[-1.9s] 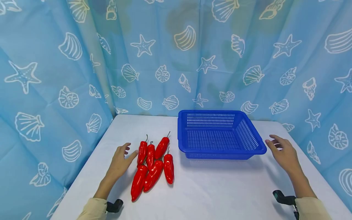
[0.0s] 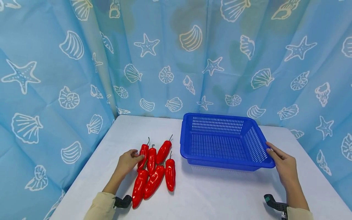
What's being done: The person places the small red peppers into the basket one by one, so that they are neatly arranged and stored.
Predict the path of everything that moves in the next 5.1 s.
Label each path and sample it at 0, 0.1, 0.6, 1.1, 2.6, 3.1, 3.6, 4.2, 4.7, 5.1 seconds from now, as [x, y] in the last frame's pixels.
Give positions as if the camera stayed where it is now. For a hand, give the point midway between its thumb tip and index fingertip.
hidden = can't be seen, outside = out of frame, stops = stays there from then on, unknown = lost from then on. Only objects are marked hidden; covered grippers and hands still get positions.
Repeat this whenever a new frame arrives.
small red pepper: [143, 156] [143, 156] [142, 156] [144, 149] [168, 137] [175, 134] [182, 134] [188, 134] [195, 134] [198, 133]
left hand: [144, 153] [145, 153] [145, 152] [146, 145] [169, 133] [176, 130] [183, 130] [189, 130] [195, 129] [198, 129]

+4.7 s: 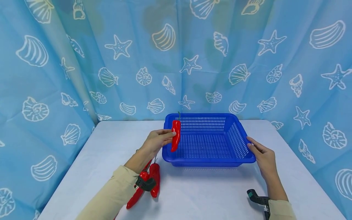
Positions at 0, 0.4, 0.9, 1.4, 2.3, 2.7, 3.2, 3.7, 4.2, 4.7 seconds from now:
small red pepper: [176, 135] [179, 134] [184, 134] [191, 134] [201, 135] [206, 136] [211, 137] [216, 135] [224, 129] [222, 132]
left hand: [176, 131] [179, 130] [184, 130] [191, 130] [201, 131] [205, 133] [211, 134] [216, 132] [222, 127] [220, 129]

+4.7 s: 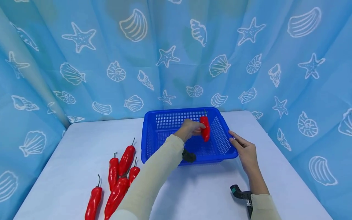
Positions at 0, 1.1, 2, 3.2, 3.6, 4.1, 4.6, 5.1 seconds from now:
small red pepper: [205, 128] [210, 137] [210, 140] stops
left hand: [202, 124] [207, 132] [207, 124] [164, 126] [146, 130] [124, 140] [99, 163] [95, 187]

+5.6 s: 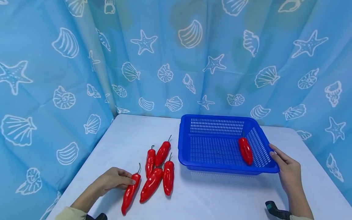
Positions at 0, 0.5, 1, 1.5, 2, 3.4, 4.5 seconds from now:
small red pepper: [130, 193] [131, 186] [137, 170] [150, 160] [159, 151] [193, 136] [218, 137]
left hand: [138, 177] [138, 170] [141, 156] [151, 146] [160, 138] [193, 125] [218, 128]

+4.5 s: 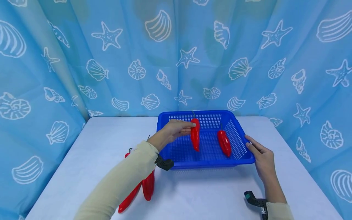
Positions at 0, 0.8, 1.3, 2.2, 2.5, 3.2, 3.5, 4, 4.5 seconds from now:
small red pepper: [195, 134] [207, 136] [213, 142] [214, 144] stops
left hand: [196, 124] [207, 127] [213, 132] [213, 134] [211, 133] [207, 127] [201, 128] [193, 129] [173, 130]

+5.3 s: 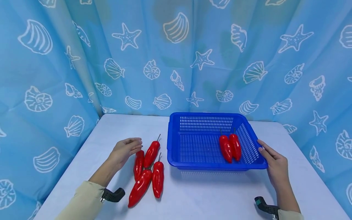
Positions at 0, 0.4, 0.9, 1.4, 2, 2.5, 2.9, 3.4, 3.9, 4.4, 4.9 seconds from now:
small red pepper: [139, 164] [139, 164] [136, 165] [135, 165] [138, 154] [148, 142] [156, 133] [169, 128] [182, 127] [195, 129] [203, 133]
left hand: [146, 139] [138, 151] [141, 157] [140, 156] [141, 145] [150, 133] [158, 125] [170, 121] [183, 120] [195, 123] [202, 126]

